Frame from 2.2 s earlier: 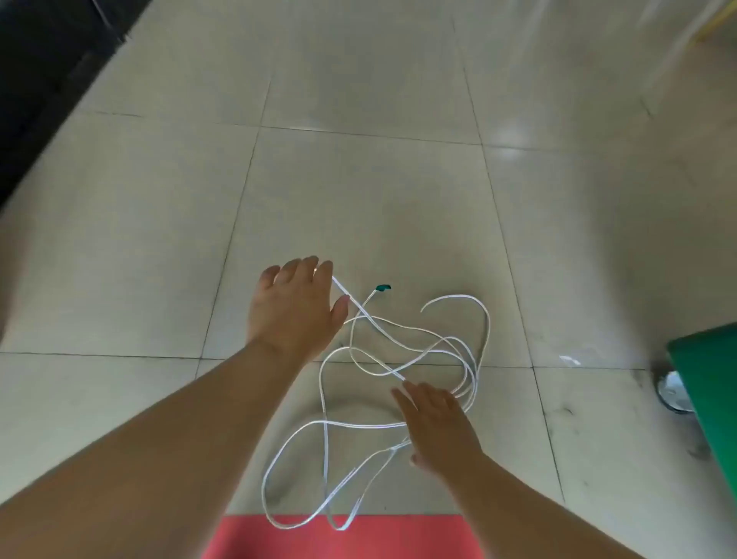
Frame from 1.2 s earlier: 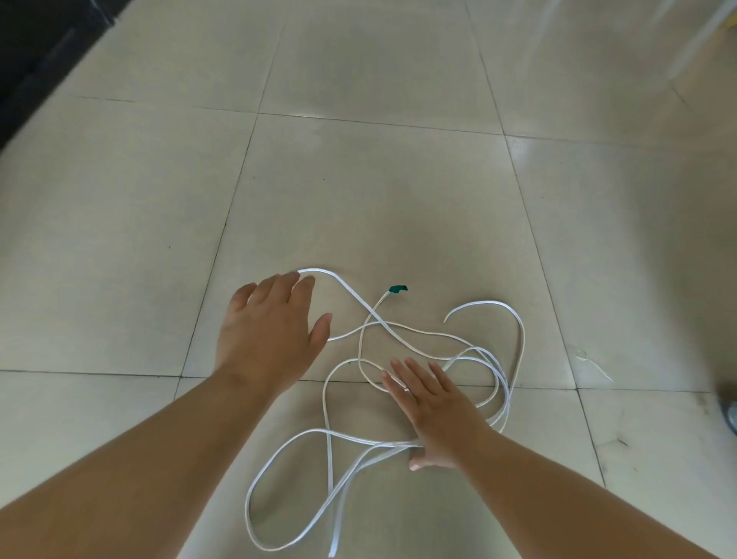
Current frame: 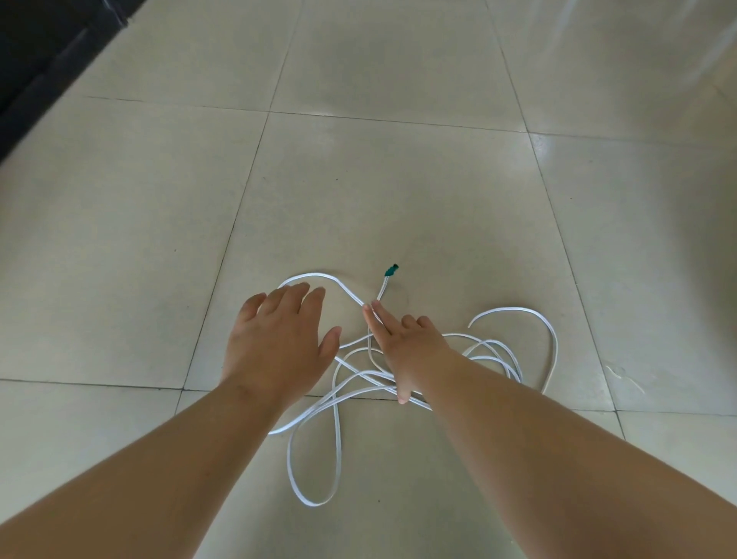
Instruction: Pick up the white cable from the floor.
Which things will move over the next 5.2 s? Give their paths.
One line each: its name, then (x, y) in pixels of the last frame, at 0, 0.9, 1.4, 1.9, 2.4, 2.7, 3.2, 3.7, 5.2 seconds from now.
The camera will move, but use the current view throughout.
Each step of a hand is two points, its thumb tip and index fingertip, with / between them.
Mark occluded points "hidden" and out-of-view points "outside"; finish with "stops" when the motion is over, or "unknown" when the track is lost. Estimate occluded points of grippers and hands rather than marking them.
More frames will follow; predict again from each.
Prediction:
white cable with green tip: (386, 378) (391, 383) (402, 394) (523, 224) hidden hidden hidden hidden outside
left hand: (338, 320)/(321, 278) (334, 323)/(320, 281) (345, 313)/(333, 266) (400, 36)/(364, 31) unknown
right hand: (405, 389)/(365, 298) (393, 387)/(395, 366) (411, 385)/(405, 375) (616, 153)/(578, 148) unknown

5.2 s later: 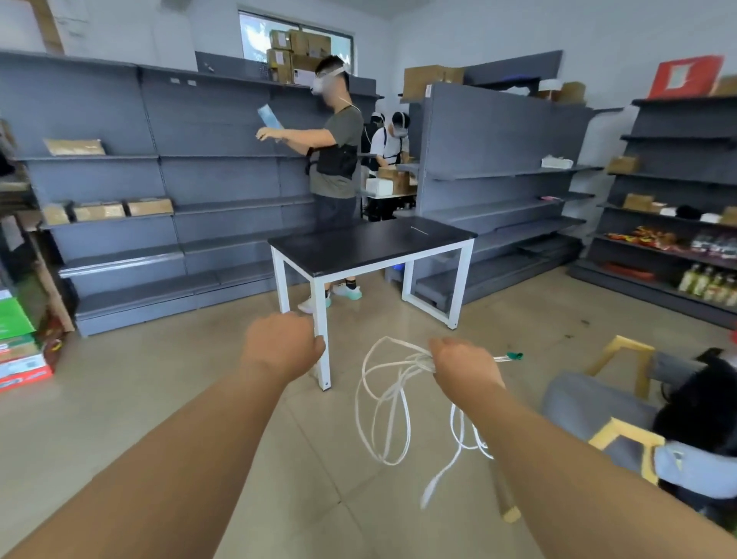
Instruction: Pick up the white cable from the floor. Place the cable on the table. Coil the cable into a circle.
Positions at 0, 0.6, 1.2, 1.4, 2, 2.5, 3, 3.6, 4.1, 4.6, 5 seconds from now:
white cable with green tip: (420, 380) (420, 282) (415, 240) (418, 228) (381, 165) (351, 222) (364, 256) (364, 256) (363, 260) (366, 218) (363, 178)
left hand: (317, 326)/(302, 336) (370, 239)/(360, 241) (375, 206)/(369, 208) (377, 200)/(371, 202) (361, 170)/(354, 171) (342, 177)/(336, 178) (351, 195)/(346, 197) (354, 214)/(350, 217) (347, 223)/(343, 226) (337, 192)/(332, 196) (349, 154)/(345, 155)
right hand: (448, 357)/(438, 348) (439, 249)/(432, 246) (424, 213)/(422, 210) (425, 201)/(424, 199) (394, 148)/(392, 146) (365, 196)/(363, 189) (370, 204)/(368, 201) (372, 223)/(375, 225) (363, 234)/(362, 239) (352, 186)/(351, 188) (351, 143)/(351, 141)

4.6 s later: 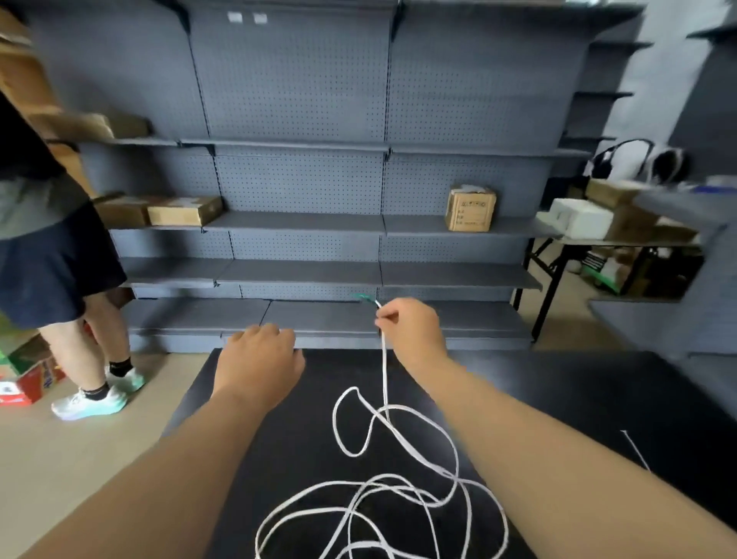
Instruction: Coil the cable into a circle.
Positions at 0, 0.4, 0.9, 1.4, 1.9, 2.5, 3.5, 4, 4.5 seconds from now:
white cable with green tip: (386, 473) (353, 365) (315, 304) (344, 292) (359, 278) (337, 306) (414, 344) (462, 309) (454, 298)
left hand: (296, 342)/(282, 346) (334, 212)/(333, 209) (272, 153)/(300, 144) (374, 143)/(374, 146) (359, 146)/(346, 168) (310, 159)/(326, 172) (413, 292)/(417, 289) (445, 221)/(454, 218) (441, 231)/(447, 238)
right hand: (382, 317)/(377, 320) (350, 153)/(352, 143) (447, 131)/(423, 80) (415, 155)/(409, 165) (462, 92)/(459, 107) (473, 184)/(472, 201) (521, 190)/(517, 191) (505, 216)/(504, 217) (503, 220)/(508, 224)

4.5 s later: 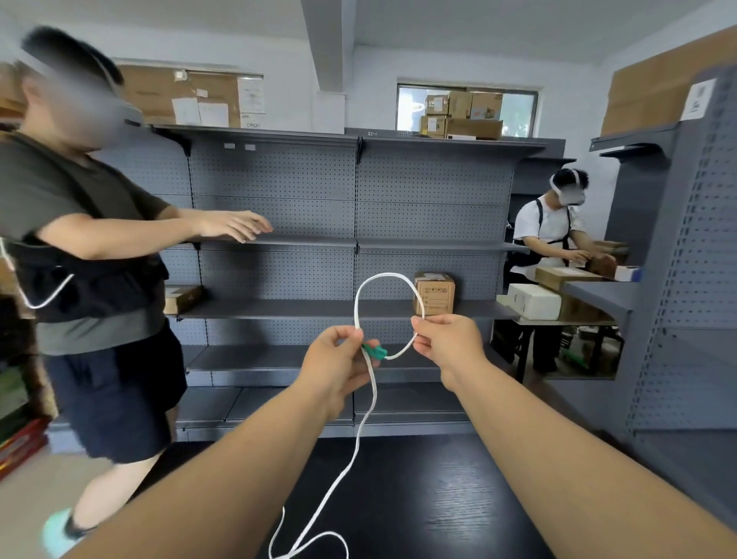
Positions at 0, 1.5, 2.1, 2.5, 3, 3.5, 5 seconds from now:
white cable with green tip: (373, 386) (340, 375) (333, 393) (332, 398) (347, 374) (343, 396) (363, 375)
left hand: (361, 329)/(365, 335) (346, 309)/(345, 318) (351, 316)/(347, 324) (351, 315)/(343, 323) (356, 321)/(353, 324) (355, 312)/(347, 316) (348, 343)/(351, 363)
right hand: (412, 319)/(416, 322) (404, 318)/(417, 301) (346, 326)/(349, 322) (348, 323)/(350, 328) (387, 299)/(389, 313) (364, 325)/(369, 316) (413, 315)/(413, 323)

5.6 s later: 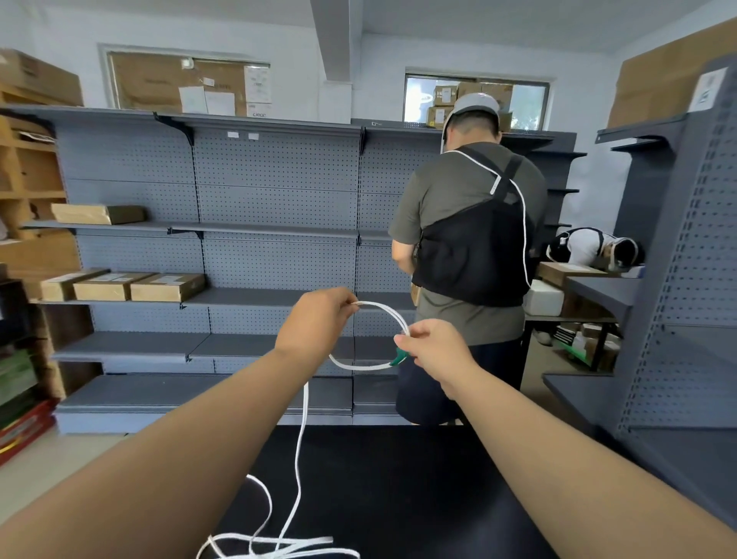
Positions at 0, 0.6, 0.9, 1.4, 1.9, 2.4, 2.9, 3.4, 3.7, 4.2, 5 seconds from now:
white cable with green tip: (359, 357) (381, 381) (394, 375) (370, 400) (344, 382) (328, 394) (344, 386) (357, 375) (365, 370) (361, 377) (350, 385)
left hand: (354, 298)/(354, 301) (381, 326)/(374, 325) (374, 338)/(373, 345) (360, 338)/(356, 338) (335, 336)/(335, 340) (332, 326)/(334, 326) (343, 352)/(340, 355) (343, 346)/(337, 356) (350, 330)/(354, 338) (372, 329)/(369, 337) (349, 339)/(351, 342)
right hand: (394, 335)/(397, 338) (413, 316)/(416, 329) (438, 325)/(436, 342) (390, 338)/(394, 339) (385, 325)/(384, 335) (348, 334)/(358, 333) (374, 322)/(380, 329) (390, 319)/(393, 330) (405, 327)/(407, 348) (389, 339)/(394, 339) (379, 333)/(380, 341)

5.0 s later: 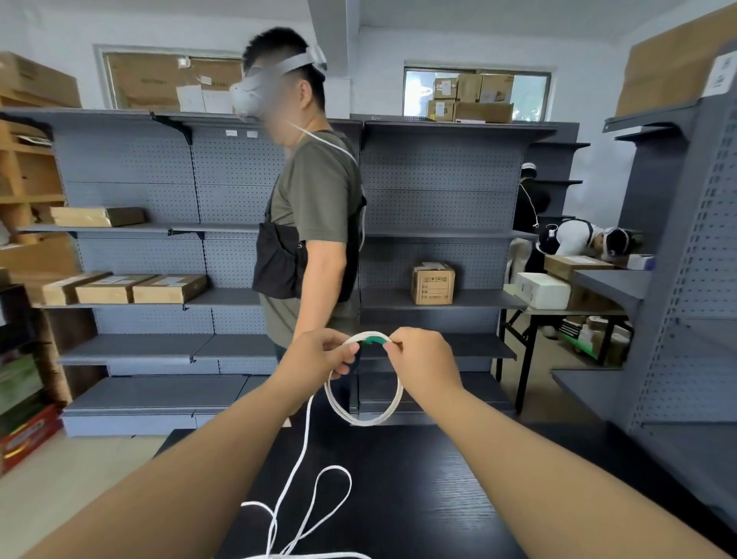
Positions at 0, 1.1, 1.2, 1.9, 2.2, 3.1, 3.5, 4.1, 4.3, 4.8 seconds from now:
white cable with green tip: (359, 390) (370, 383) (371, 381) (372, 393) (375, 382) (347, 388) (357, 360) (370, 351) (372, 350) (365, 367)
left hand: (356, 342)/(359, 346) (357, 353)/(360, 357) (356, 346)/(358, 350) (369, 343)/(368, 343) (354, 352)/(361, 360) (356, 327)/(354, 331) (340, 331)/(342, 339) (365, 355)/(348, 335) (347, 349)/(344, 346) (342, 333)/(340, 336)
right hand: (388, 335)/(388, 344) (405, 332)/(405, 339) (407, 334)/(406, 341) (399, 337)/(395, 342) (414, 336)/(408, 342) (369, 333)/(376, 336) (394, 321)/(392, 327) (412, 320)/(407, 326) (414, 320)/(409, 327) (399, 329)/(395, 319)

